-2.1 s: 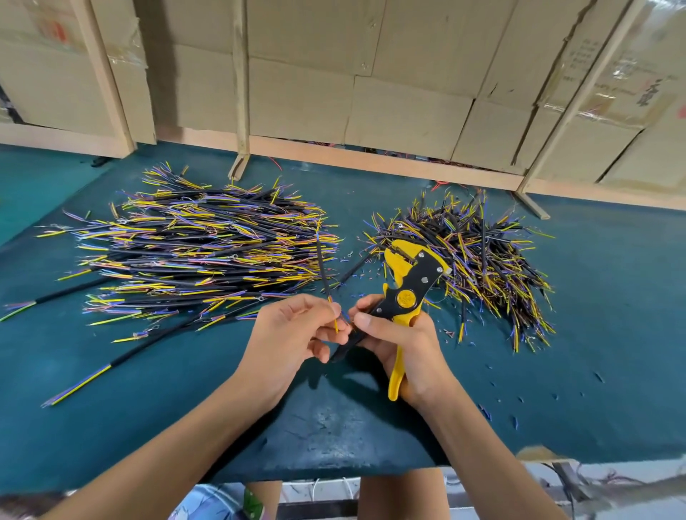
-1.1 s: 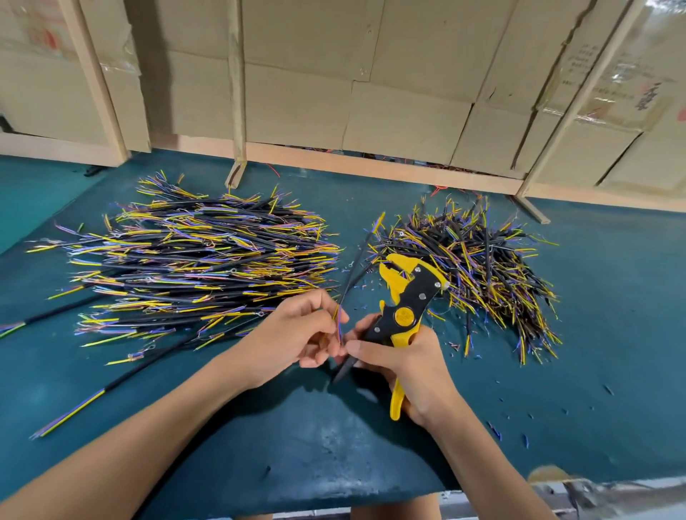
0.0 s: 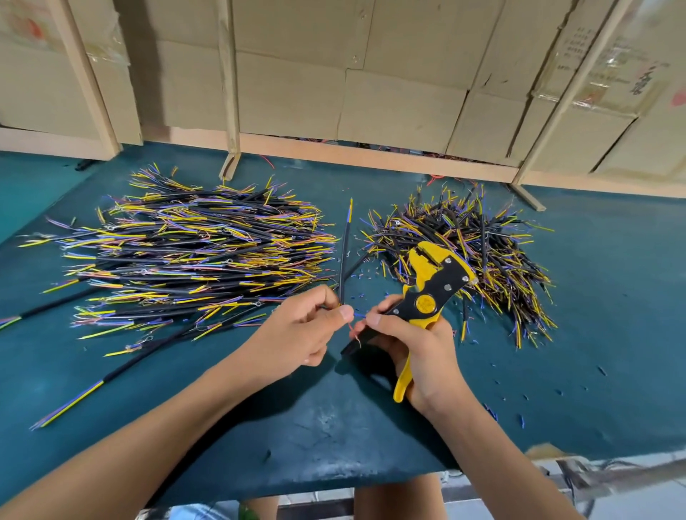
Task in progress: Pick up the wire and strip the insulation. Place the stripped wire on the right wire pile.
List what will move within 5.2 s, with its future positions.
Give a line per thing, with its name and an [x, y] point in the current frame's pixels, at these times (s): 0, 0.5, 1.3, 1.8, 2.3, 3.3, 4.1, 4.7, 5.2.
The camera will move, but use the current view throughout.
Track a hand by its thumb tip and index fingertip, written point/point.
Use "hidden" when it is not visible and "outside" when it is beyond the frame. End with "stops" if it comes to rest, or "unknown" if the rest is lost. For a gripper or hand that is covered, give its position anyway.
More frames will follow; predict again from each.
yellow and black wire stripper: [426, 305] [386, 310] [379, 314] [393, 308] [388, 313] [385, 312] [403, 298] stops
short black multicore wire: [344, 268] [302, 234] [293, 223] [310, 226] [258, 235] [287, 231] [397, 182] hidden hidden
left hand: [347, 307]/[326, 323] [317, 273]/[311, 286] [315, 265]/[304, 287] [321, 271]/[304, 296] [301, 255]/[318, 251] [327, 259]/[343, 264] [389, 202]/[370, 205] [297, 248]/[299, 240] [273, 224]/[274, 222]
right hand: [362, 320]/[375, 311] [365, 328]/[343, 325] [340, 345]/[338, 344] [357, 344]/[368, 358] [348, 342]/[344, 329] [346, 341]/[343, 334] [363, 313]/[359, 316] stops

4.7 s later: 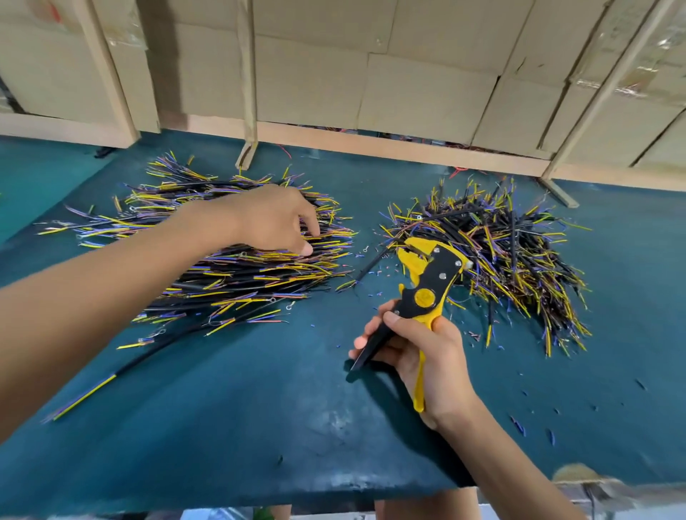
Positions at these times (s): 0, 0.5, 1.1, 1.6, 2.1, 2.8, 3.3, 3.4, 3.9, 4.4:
yellow and black wire stripper: [424, 298] [425, 298] [434, 296] [427, 298] [427, 301] [416, 299] [425, 301] [432, 300] [412, 311] [406, 317]
short black multicore wire: hidden hidden [345, 315] [337, 262] [350, 267] [346, 271] [373, 262] [366, 263] [317, 216] [318, 212]
short black multicore wire: hidden hidden [360, 305] [355, 331] stops
left hand: [314, 242]/[317, 234] [291, 217]/[291, 215] [366, 286]/[366, 289] [329, 231]/[341, 230] [343, 247]/[351, 232] [335, 250]/[342, 240] [378, 304]/[382, 280] [374, 304]/[382, 280] [344, 258]/[350, 234] [352, 256]/[348, 233]
right hand: [383, 318]/[375, 314] [382, 319]/[377, 316] [380, 318]/[382, 306] [376, 320]/[377, 311] [370, 329]/[375, 313] [364, 340]/[370, 318] [368, 331]/[366, 322] [374, 325]/[375, 315] [370, 338]/[365, 330] [361, 344]/[358, 341]

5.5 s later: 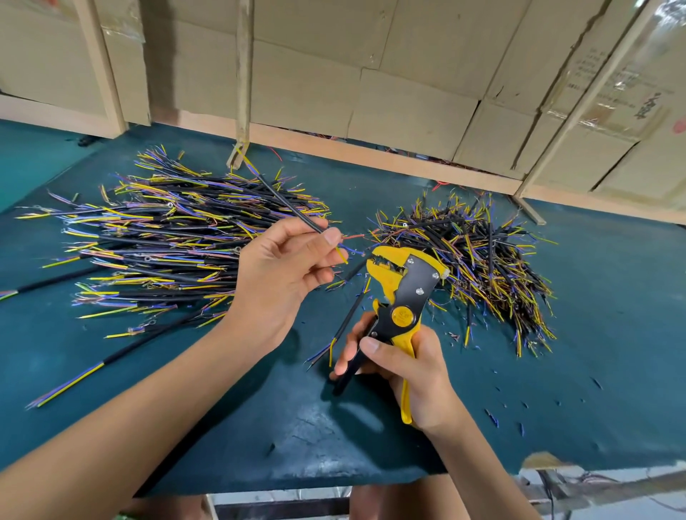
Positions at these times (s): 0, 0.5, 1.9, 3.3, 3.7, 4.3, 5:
yellow and black wire stripper: [403, 316] [399, 318] [403, 316] [428, 298] [437, 299] [414, 305] [442, 303]
short black multicore wire: [346, 319] [346, 319] [346, 319] [346, 319] [356, 328] [379, 279] [364, 289]
left hand: [333, 239]/[329, 229] [349, 248]/[339, 240] [347, 245]/[338, 240] [431, 196]/[407, 211] [360, 312]/[353, 294] [384, 296]/[386, 287] [366, 314]/[377, 306]
right hand: [359, 331]/[352, 335] [357, 335]/[355, 338] [359, 333]/[357, 343] [391, 305]/[380, 309] [394, 307]/[389, 307] [364, 324]/[365, 312] [391, 308]/[393, 307]

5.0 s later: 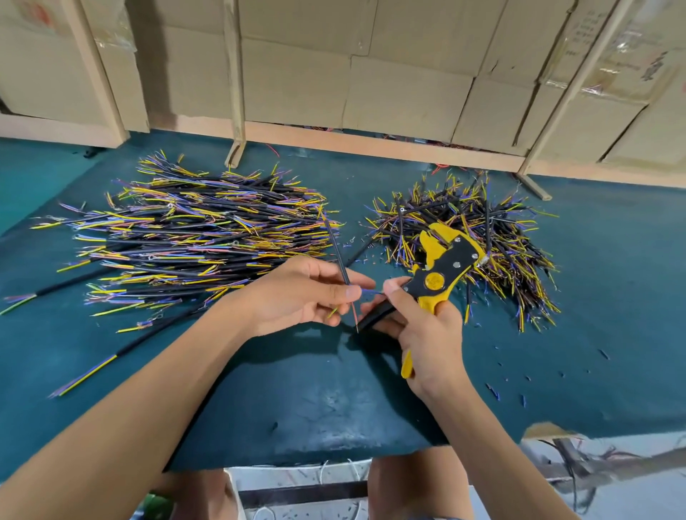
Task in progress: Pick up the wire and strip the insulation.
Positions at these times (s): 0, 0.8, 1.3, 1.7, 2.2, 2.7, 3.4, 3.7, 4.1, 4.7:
yellow and black wire stripper: [434, 281] [413, 293] [399, 296] [398, 299] [413, 287] [398, 294] [396, 296] [395, 294] [396, 295] [417, 291]
short black multicore wire: [342, 266] [321, 209] [290, 214] [297, 227] [290, 219] [292, 213] [290, 210] [288, 209] [296, 212] [308, 219]
left hand: [359, 296]/[372, 288] [357, 250]/[355, 256] [331, 227]/[335, 231] [348, 239]/[354, 238] [328, 230]/[336, 235] [333, 236]/[336, 240] [330, 232]/[337, 234] [329, 230]/[336, 234] [333, 232]/[341, 235] [345, 242]/[351, 246]
right hand: [385, 289]/[387, 288] [370, 316]/[382, 347] [361, 315]/[352, 312] [358, 317]/[354, 322] [376, 296]/[361, 307] [363, 312]/[351, 312] [359, 315]/[355, 321] [360, 318]/[353, 317] [359, 318]/[354, 320] [375, 316]/[384, 337]

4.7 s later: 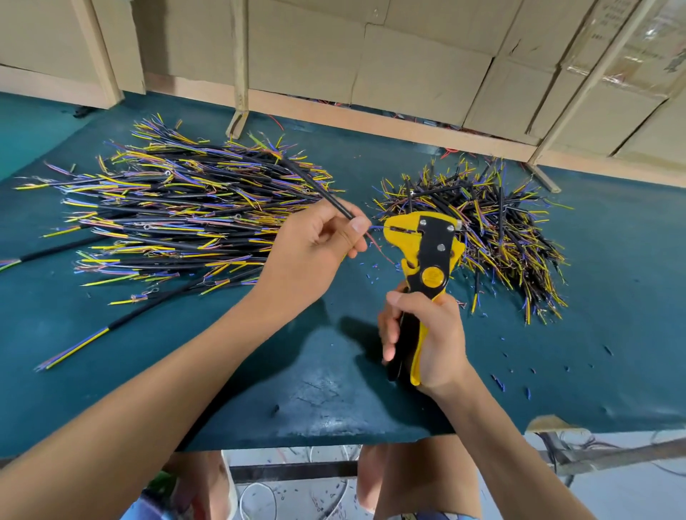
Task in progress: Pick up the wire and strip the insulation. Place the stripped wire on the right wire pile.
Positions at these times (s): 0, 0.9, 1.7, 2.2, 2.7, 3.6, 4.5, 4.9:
yellow and black wire stripper: [432, 277] [421, 268] [423, 269] [431, 267] [414, 272] [413, 275] [438, 269] [446, 270]
short black multicore wire: hidden hidden [339, 193] [331, 285] [349, 277] [348, 262] [364, 226] [363, 237]
left hand: [357, 221]/[363, 225] [302, 235]/[310, 220] [360, 120]/[364, 125] [362, 241]/[376, 225] [344, 223]/[343, 198] [327, 213]/[323, 210] [372, 263]/[373, 236] [371, 281]/[381, 272]
right hand: [386, 301]/[393, 323] [382, 280]/[375, 285] [382, 282]/[377, 285] [382, 280]/[378, 277] [359, 313]/[367, 287] [358, 322]/[365, 295] [380, 289]/[384, 274] [389, 283]/[396, 272]

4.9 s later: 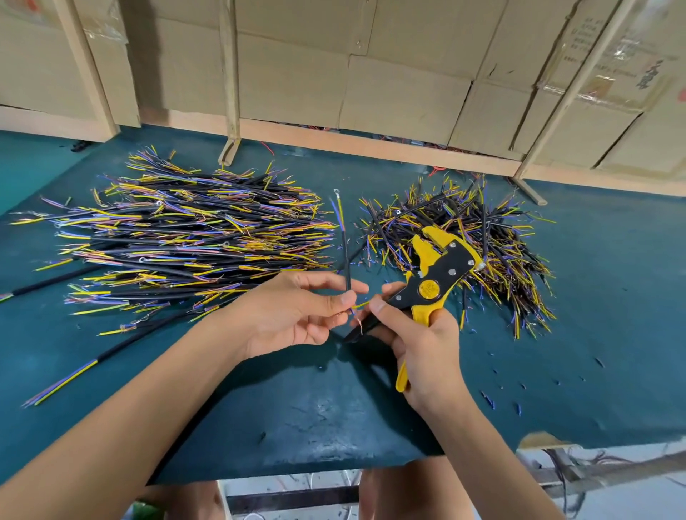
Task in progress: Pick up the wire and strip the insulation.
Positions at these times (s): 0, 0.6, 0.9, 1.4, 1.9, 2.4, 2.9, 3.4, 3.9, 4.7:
yellow and black wire stripper: [429, 289] [416, 295] [393, 308] [390, 314] [386, 308] [380, 303] [380, 304] [385, 306] [379, 309] [441, 285]
short black multicore wire: [346, 261] [314, 231] [286, 215] [296, 219] [293, 223] [278, 227] [288, 218] [283, 215] [284, 225] [354, 239]
left hand: [355, 303]/[366, 293] [336, 262]/[336, 261] [326, 241]/[318, 244] [337, 249]/[330, 251] [343, 246]/[334, 257] [333, 240]/[329, 254] [332, 240]/[330, 254] [329, 244]/[328, 254] [330, 238]/[332, 252] [358, 278]/[380, 268]
right hand: [374, 304]/[381, 292] [369, 314]/[367, 307] [351, 330]/[342, 325] [350, 333]/[343, 334] [348, 333]/[340, 332] [342, 332]/[335, 330] [339, 333]/[334, 331] [350, 334]/[343, 338] [344, 340]/[334, 333] [379, 290]/[385, 279]

